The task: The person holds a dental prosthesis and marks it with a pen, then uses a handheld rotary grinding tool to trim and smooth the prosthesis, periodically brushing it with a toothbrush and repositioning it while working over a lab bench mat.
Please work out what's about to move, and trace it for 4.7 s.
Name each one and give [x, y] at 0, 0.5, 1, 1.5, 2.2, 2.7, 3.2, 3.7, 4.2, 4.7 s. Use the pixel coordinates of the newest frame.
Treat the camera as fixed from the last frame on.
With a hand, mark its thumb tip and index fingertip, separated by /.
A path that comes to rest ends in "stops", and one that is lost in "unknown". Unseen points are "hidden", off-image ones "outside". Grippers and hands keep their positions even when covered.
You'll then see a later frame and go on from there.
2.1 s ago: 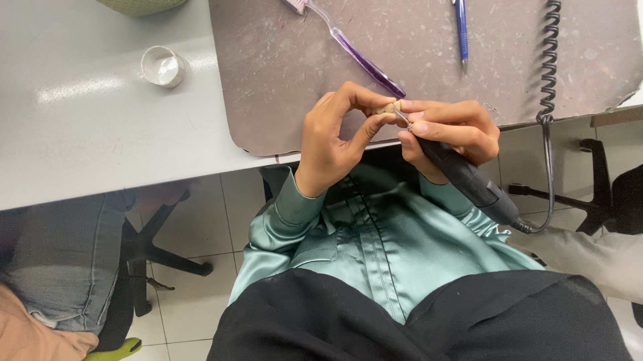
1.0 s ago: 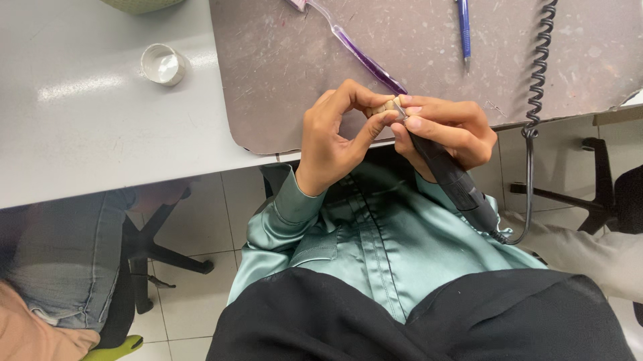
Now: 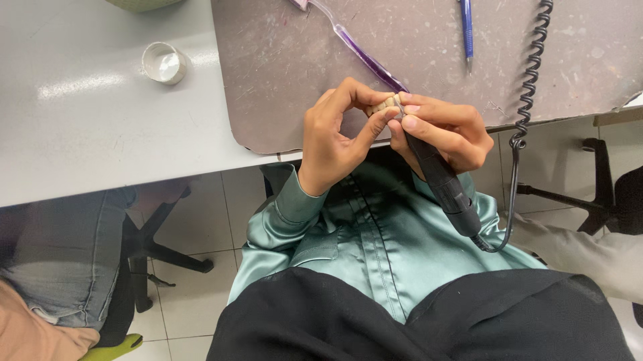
black corded rotary grinding tool: [442, 180] [440, 182] [440, 183] [436, 182] [433, 181] [434, 181] [431, 181] [429, 182] [434, 182] [435, 184]
left hand: [394, 111]/[383, 98] [392, 114]/[381, 101] [391, 115]/[380, 103] [388, 114]/[375, 102] [387, 113]/[375, 103] [386, 113]/[374, 103] [386, 112]/[374, 102] [384, 114]/[374, 102] [380, 112]/[367, 97] [382, 115]/[377, 99]
right hand: [390, 119]/[409, 119] [387, 121]/[408, 119] [386, 120]/[406, 120] [382, 122]/[402, 119] [382, 122]/[401, 120] [381, 125]/[400, 121] [379, 122]/[398, 120] [379, 124]/[398, 122] [393, 132]/[419, 130] [386, 142]/[411, 137]

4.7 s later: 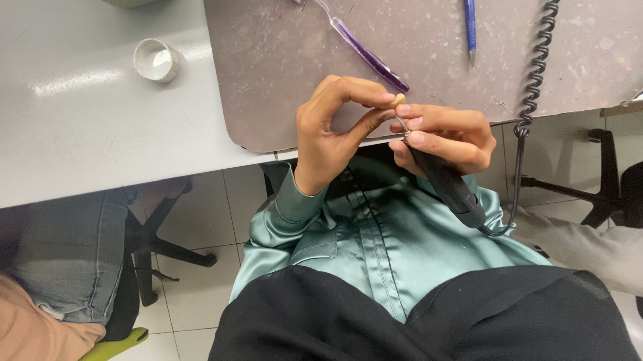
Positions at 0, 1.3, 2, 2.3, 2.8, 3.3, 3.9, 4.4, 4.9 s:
right hand: [394, 139]/[421, 134] [395, 141]/[420, 132] [393, 126]/[411, 127] [391, 127]/[409, 129] [387, 128]/[406, 125] [388, 126]/[407, 126] [392, 132]/[410, 132] [389, 130]/[406, 130] [389, 129]/[406, 129]

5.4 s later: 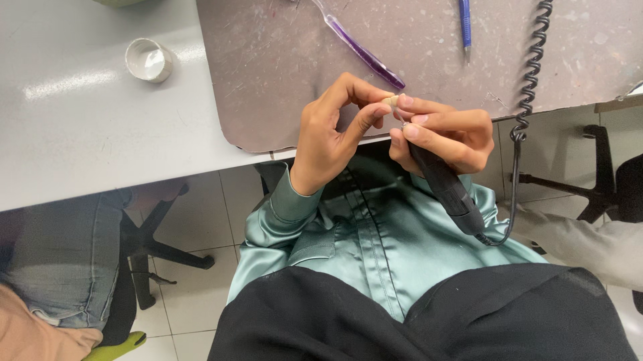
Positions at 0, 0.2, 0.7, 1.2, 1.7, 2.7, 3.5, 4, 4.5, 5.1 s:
cream dental prosthesis: [391, 101] [390, 101] [390, 102] [388, 100] [388, 99] [396, 93] [393, 63] [394, 65] [396, 69] [390, 78]
black corded rotary grinding tool: [445, 183] [444, 183] [445, 183] [442, 182] [435, 183] [432, 172] [454, 148] [470, 144] [475, 146] [481, 155]
left hand: [384, 105]/[382, 96] [383, 105]/[383, 97] [383, 104]/[381, 99] [382, 104]/[380, 98] [384, 104]/[378, 96] [388, 107]/[382, 94] [380, 80]/[378, 66] [396, 81]/[385, 59] [397, 84]/[385, 65] [382, 89]/[380, 73]
right hand: [393, 127]/[414, 125] [390, 127]/[409, 125] [393, 124]/[410, 124] [390, 125]/[407, 123] [389, 119]/[404, 121] [391, 114]/[409, 116] [405, 104]/[429, 85] [419, 107]/[438, 86] [421, 115]/[438, 90] [419, 118]/[436, 96]

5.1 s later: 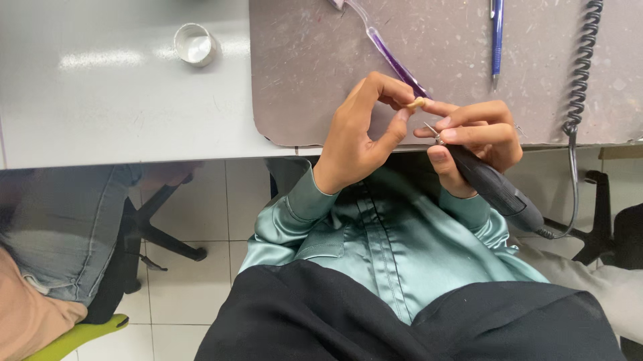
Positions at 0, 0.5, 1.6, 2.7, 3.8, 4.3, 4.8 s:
cream dental prosthesis: [415, 103] [418, 96] [421, 87] [432, 94] [427, 110] stops
black corded rotary grinding tool: [491, 186] [489, 183] [517, 171] [501, 186] [469, 196] stops
left hand: [406, 112]/[406, 98] [411, 107]/[408, 87] [412, 100]/[414, 82] [417, 113]/[417, 95] [420, 122]/[415, 110] [418, 121]/[413, 111] [416, 118]/[412, 107]
right hand: [437, 144]/[455, 125] [435, 142]/[454, 122] [466, 117]/[493, 97] [446, 144]/[474, 118] [415, 140]/[452, 131] [413, 137]/[450, 130] [417, 141]/[454, 136]

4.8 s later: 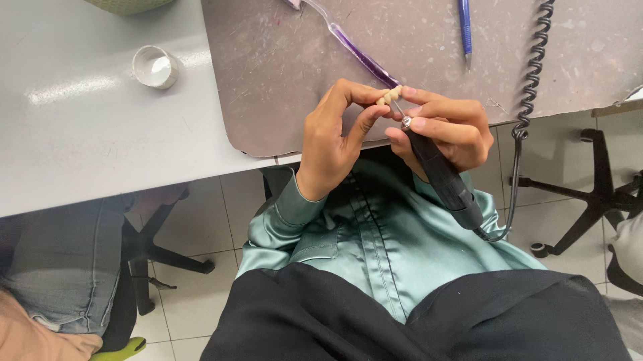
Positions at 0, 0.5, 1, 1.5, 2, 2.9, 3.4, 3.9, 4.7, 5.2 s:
cream dental prosthesis: [390, 96] [388, 104] [389, 102] [393, 107] [392, 105] [388, 95] [382, 94] [372, 97] [384, 110] [396, 96]
black corded rotary grinding tool: [443, 176] [433, 177] [432, 178] [434, 183] [430, 182] [455, 180] [461, 174] [509, 139] [473, 63] [455, 52]
left hand: [381, 107]/[377, 95] [380, 109]/[377, 101] [382, 110]/[381, 97] [385, 119]/[378, 109] [387, 118]/[378, 109] [375, 105]/[371, 90] [368, 102]/[367, 95] [365, 101]/[356, 97] [373, 116]/[364, 103] [374, 113]/[381, 98]
right hand: [387, 128]/[421, 119] [384, 120]/[414, 118] [383, 128]/[414, 123] [379, 139]/[415, 133] [382, 136]/[413, 130] [406, 146]/[436, 118] [406, 149]/[430, 109] [446, 122]/[426, 112] [436, 96]/[444, 78] [410, 93]/[439, 37]

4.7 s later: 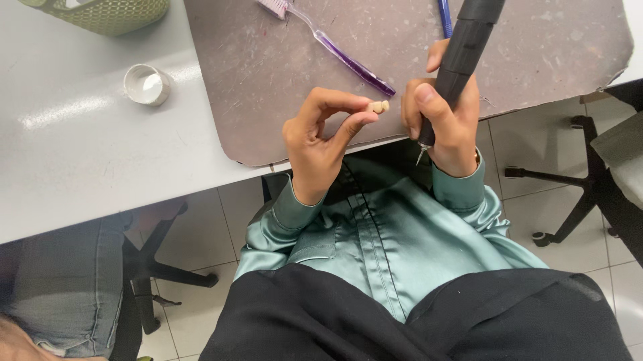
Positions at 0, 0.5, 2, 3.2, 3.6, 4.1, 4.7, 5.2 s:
cream dental prosthesis: [378, 106] [388, 92] [383, 106] [389, 95] [384, 85] [380, 69] [390, 71] [387, 82]
black corded rotary grinding tool: [460, 55] [442, 45] [520, 39] [547, 24] [531, 11] outside outside outside
left hand: [367, 113]/[357, 101] [368, 110]/[373, 95] [371, 118]/[367, 109] [384, 106]/[373, 91] [385, 98]/[367, 87] [383, 86]/[365, 75] [377, 90]/[373, 76] [387, 97]/[374, 89]
right hand: [427, 89]/[433, 72] [402, 89]/[425, 32] [529, 25]/[511, 32] [535, 33]/outside [521, 33]/outside [525, 12]/outside [524, 8]/outside [520, 10]/outside

